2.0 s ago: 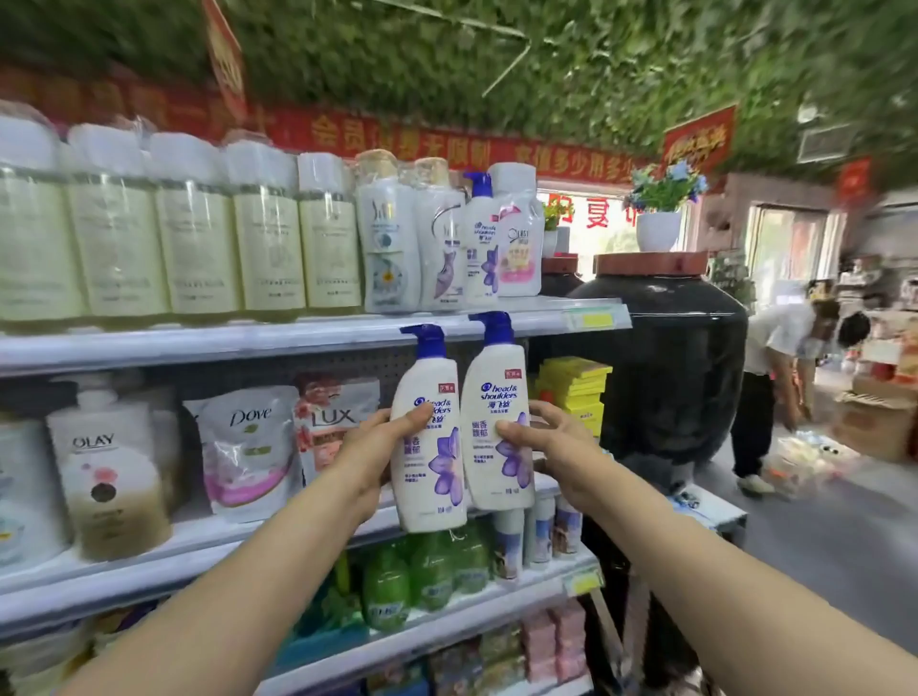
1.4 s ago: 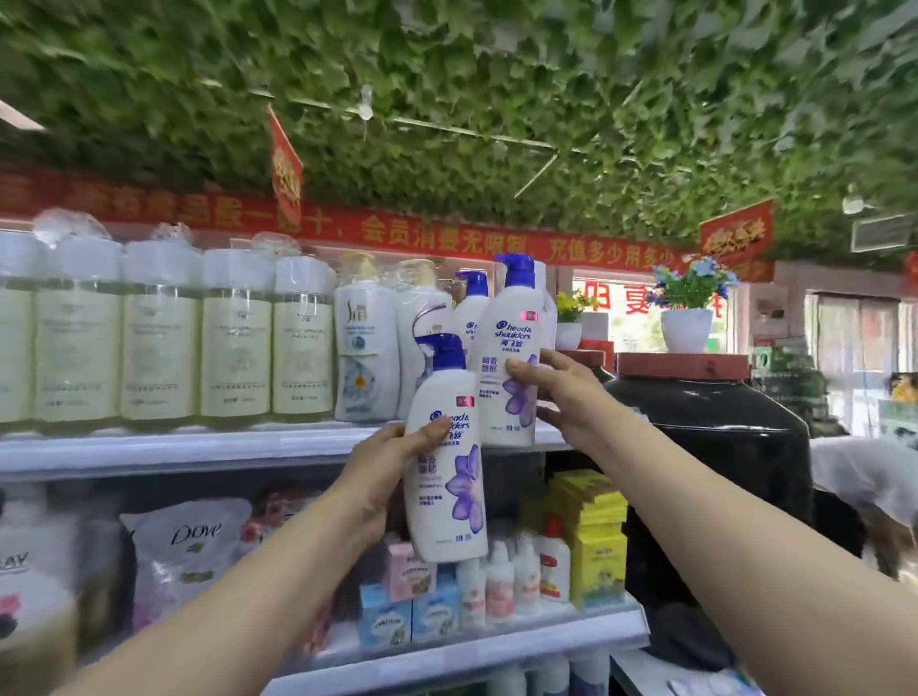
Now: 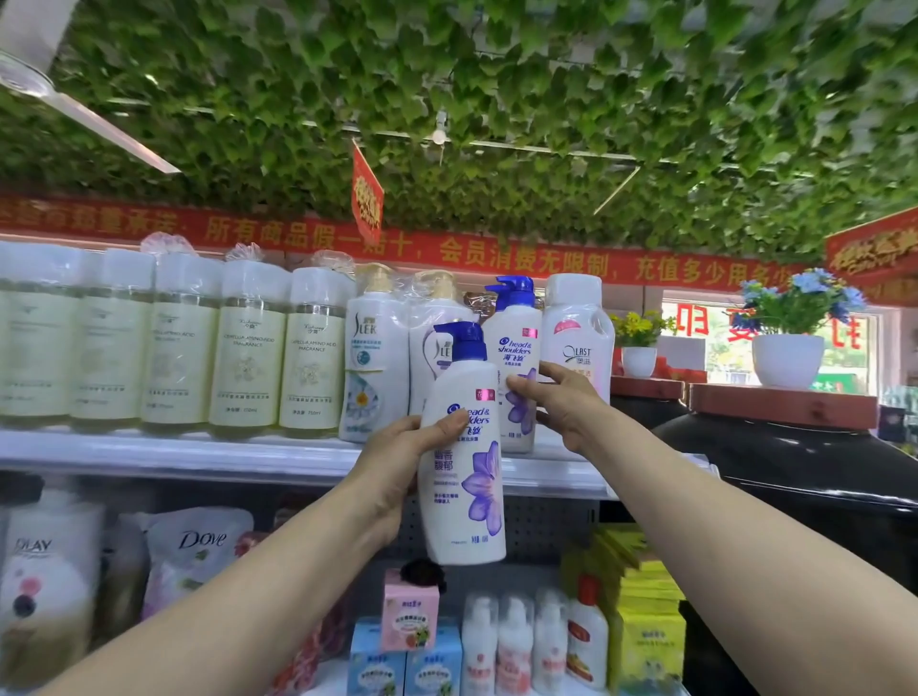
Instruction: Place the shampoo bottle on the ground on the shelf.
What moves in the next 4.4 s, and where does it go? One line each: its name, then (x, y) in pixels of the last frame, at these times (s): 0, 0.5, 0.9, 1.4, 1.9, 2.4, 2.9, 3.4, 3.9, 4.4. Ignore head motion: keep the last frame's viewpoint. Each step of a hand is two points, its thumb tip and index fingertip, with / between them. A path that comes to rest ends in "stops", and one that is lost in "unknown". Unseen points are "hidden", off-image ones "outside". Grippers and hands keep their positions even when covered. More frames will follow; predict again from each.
white Head & Shoulders shampoo bottle with blue pump: (462, 455) (476, 449) (473, 437) (467, 418) (498, 374) (522, 353) (514, 351) (509, 368) stops
left hand: (473, 418)/(465, 422) (483, 415)/(477, 418) (480, 402)/(477, 405) (473, 383)/(467, 392) (507, 339)/(499, 350) (516, 372)/(492, 364) (501, 373)/(496, 365) (502, 387)/(485, 376) (500, 400)/(491, 392) (478, 416)/(459, 410)
right hand: (506, 380)/(516, 370) (500, 399)/(509, 387) (491, 399)/(499, 390) (494, 389)/(508, 392) (511, 387)/(504, 396) (527, 377)/(526, 374) (514, 374)/(515, 368) (511, 393)/(511, 386) (513, 393)/(511, 388) (511, 397)/(530, 393)

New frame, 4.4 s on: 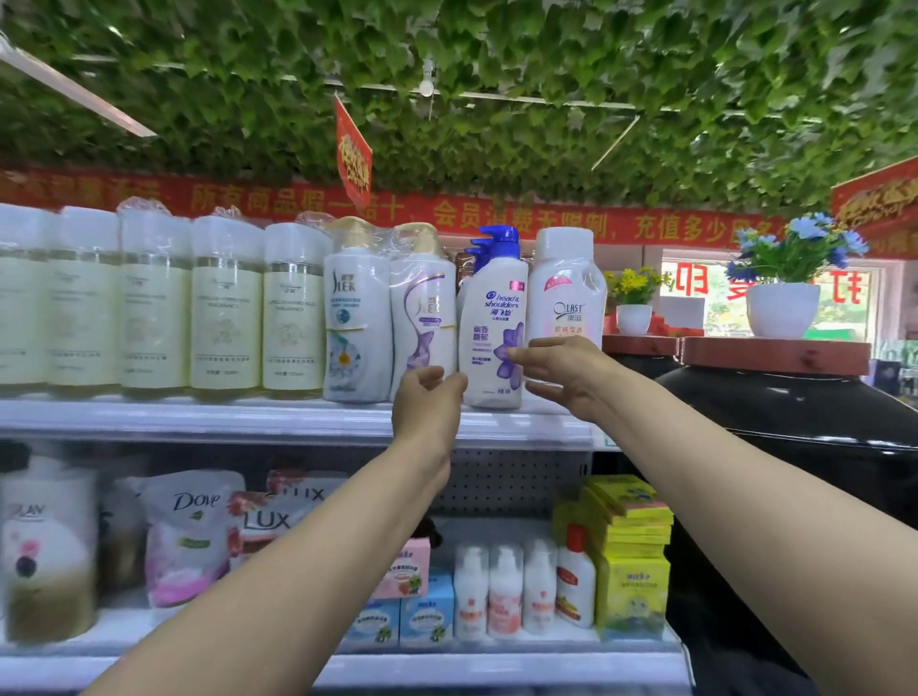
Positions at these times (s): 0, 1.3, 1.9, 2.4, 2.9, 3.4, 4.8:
left hand: (460, 373)/(441, 368) outside outside outside outside outside outside
right hand: (494, 353)/(516, 349) outside outside outside outside outside outside

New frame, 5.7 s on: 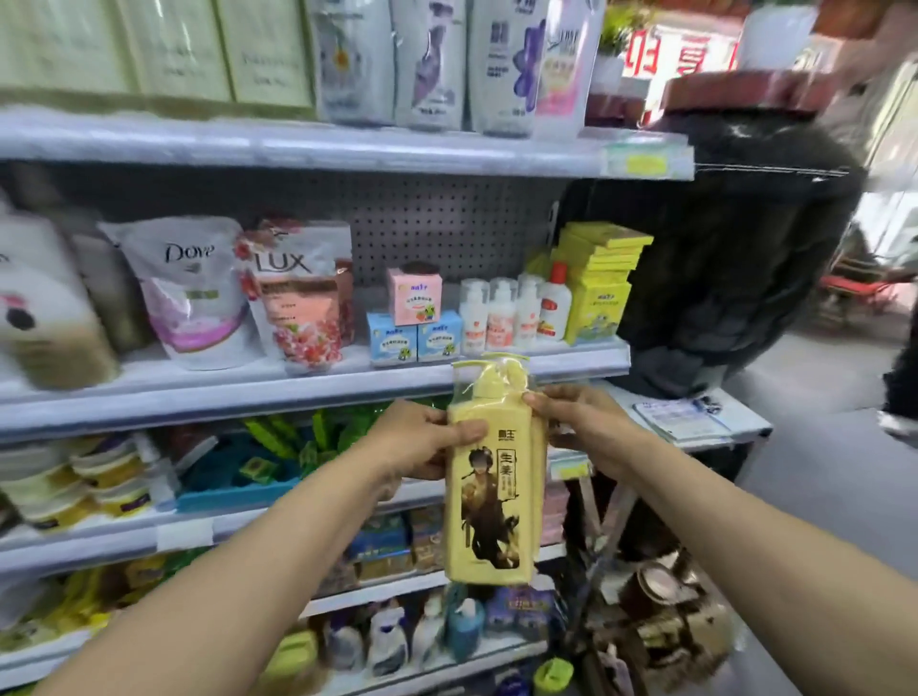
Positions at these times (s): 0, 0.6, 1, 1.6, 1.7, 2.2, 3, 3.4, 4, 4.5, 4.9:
yellow ginger shampoo bottle with warrior picture: (535, 459) (602, 332) (680, 198) (718, 4) outside outside (623, 17) (617, 25) outside stops
yellow ginger shampoo bottle with warrior picture: (489, 481) (522, 350) (547, 291) (589, 256) (593, 251) (588, 241) (601, 222) (597, 224) (604, 205) (602, 166) (613, 139)
left hand: (486, 431)/(473, 436) (530, 270)/(500, 288) (567, 206)/(527, 229) (610, 185)/(565, 210) (611, 183)/(566, 209) (600, 179)/(561, 202) (623, 159)/(561, 195) (604, 157)/(564, 183) (618, 142)/(574, 167) (619, 95)/(572, 112) (628, 69)/(585, 88)
right hand: (519, 397)/(522, 401) (571, 240)/(570, 256) (666, 119)/(653, 145) outside outside outside outside outside (622, 12)/(625, 32) (635, 161)/(615, 184) (633, 163)/(622, 162)

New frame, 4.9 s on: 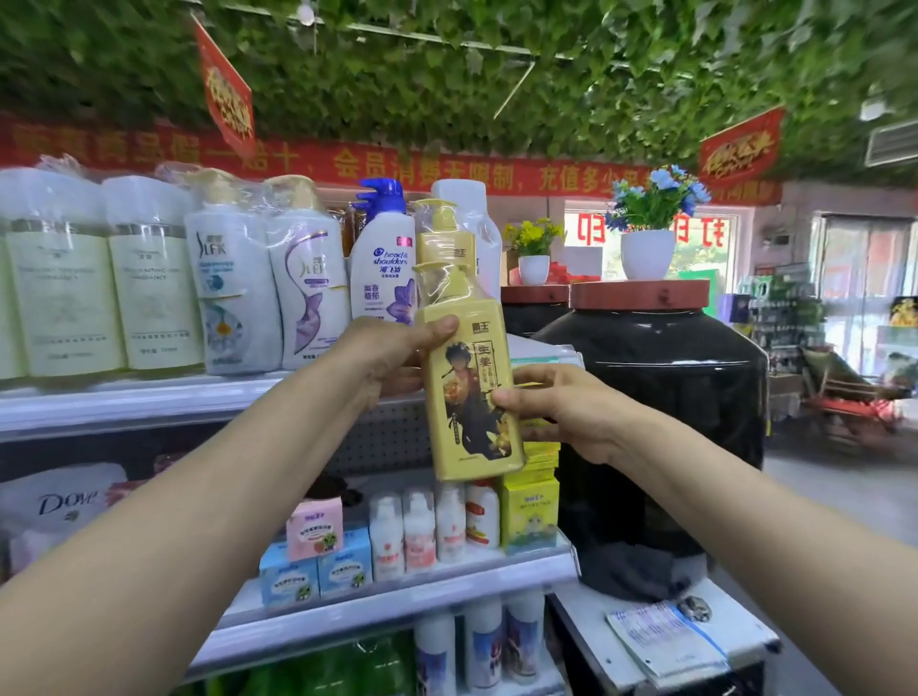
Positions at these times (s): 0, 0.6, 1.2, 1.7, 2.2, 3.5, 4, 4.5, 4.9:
yellow ginger shampoo bottle with warrior picture: (470, 377) (466, 260) (461, 271) (456, 274) (453, 280) (450, 282) (450, 282) hidden hidden
left hand: (463, 328)/(439, 335) (444, 284)/(441, 269) (454, 303)/(449, 290) (450, 310)/(444, 293) (475, 319)/(443, 302) (446, 349)/(426, 335) (453, 501)/(439, 486) outside outside
right hand: (492, 399)/(490, 391) (480, 283)/(479, 279) (473, 294)/(474, 286) (467, 296)/(468, 288) (467, 304)/(463, 296) (492, 304)/(498, 311) (508, 481)/(509, 481) outside outside

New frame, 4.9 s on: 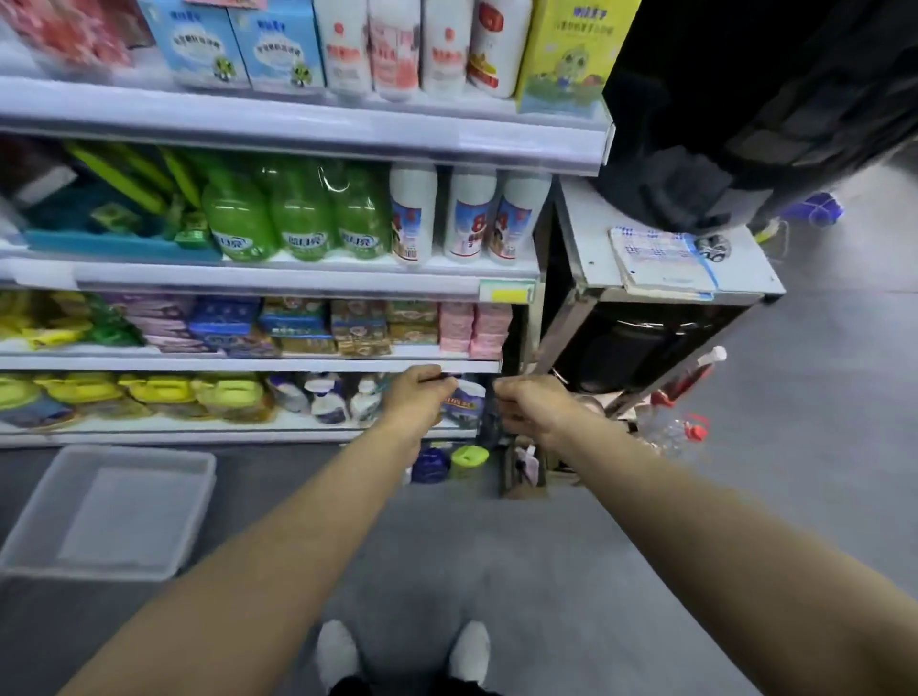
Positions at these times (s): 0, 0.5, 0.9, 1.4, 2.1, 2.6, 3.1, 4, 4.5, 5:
large lime-green pump shampoo bottle: (469, 459) (469, 459) (469, 459) (469, 459) (470, 457) (478, 468) (482, 434) outside hidden hidden
left hand: (450, 381)/(442, 372) (448, 455)/(441, 449) (447, 463)/(441, 458) (457, 471)/(443, 457) (465, 469)/(457, 453) (472, 480)/(464, 465) (485, 433)/(465, 408) unknown
right hand: (493, 392)/(493, 392) (495, 453)/(499, 450) (494, 466)/(497, 458) (479, 472)/(482, 463) (469, 470)/(478, 448) (470, 486)/(481, 460) (487, 439)/(499, 412) (788, 99)/(732, 33) unknown

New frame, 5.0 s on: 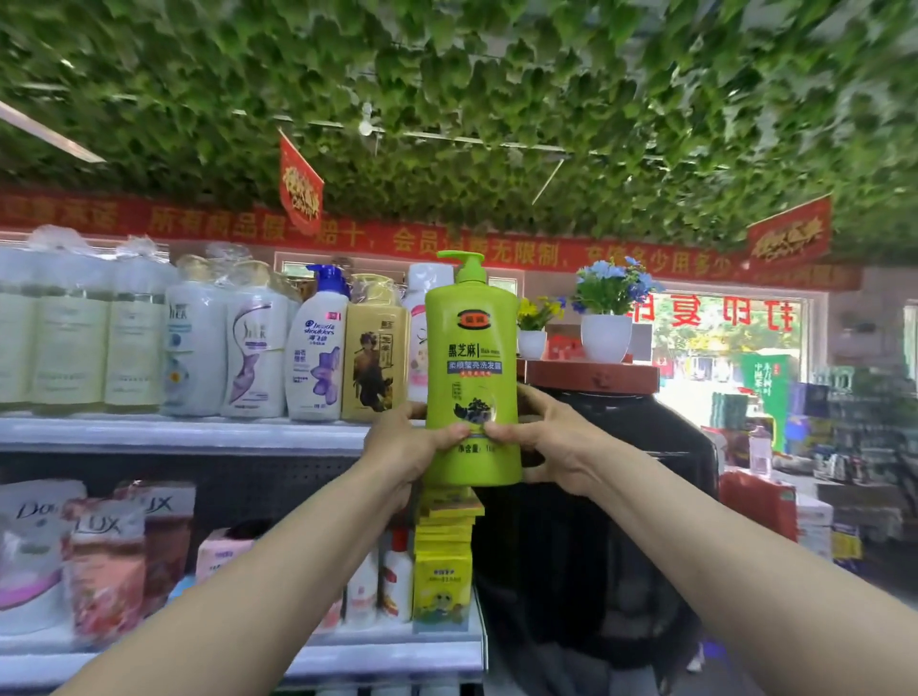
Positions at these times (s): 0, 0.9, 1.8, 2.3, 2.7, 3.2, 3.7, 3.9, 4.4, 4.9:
large lime-green pump shampoo bottle: (472, 377) (467, 330) (446, 343) (442, 343) (442, 342) (446, 342) (446, 342) hidden hidden hidden
left hand: (475, 428)/(441, 410) (480, 366)/(447, 346) (470, 383)/(419, 365) (472, 379)/(437, 365) (469, 380)/(444, 373) (449, 488)/(422, 479) outside/(357, 688) outside outside outside
right hand: (478, 429)/(492, 385) (467, 376)/(483, 341) (458, 392)/(465, 355) (451, 393)/(457, 356) (468, 384)/(484, 374) (479, 480)/(491, 463) outside/(425, 677) outside outside outside

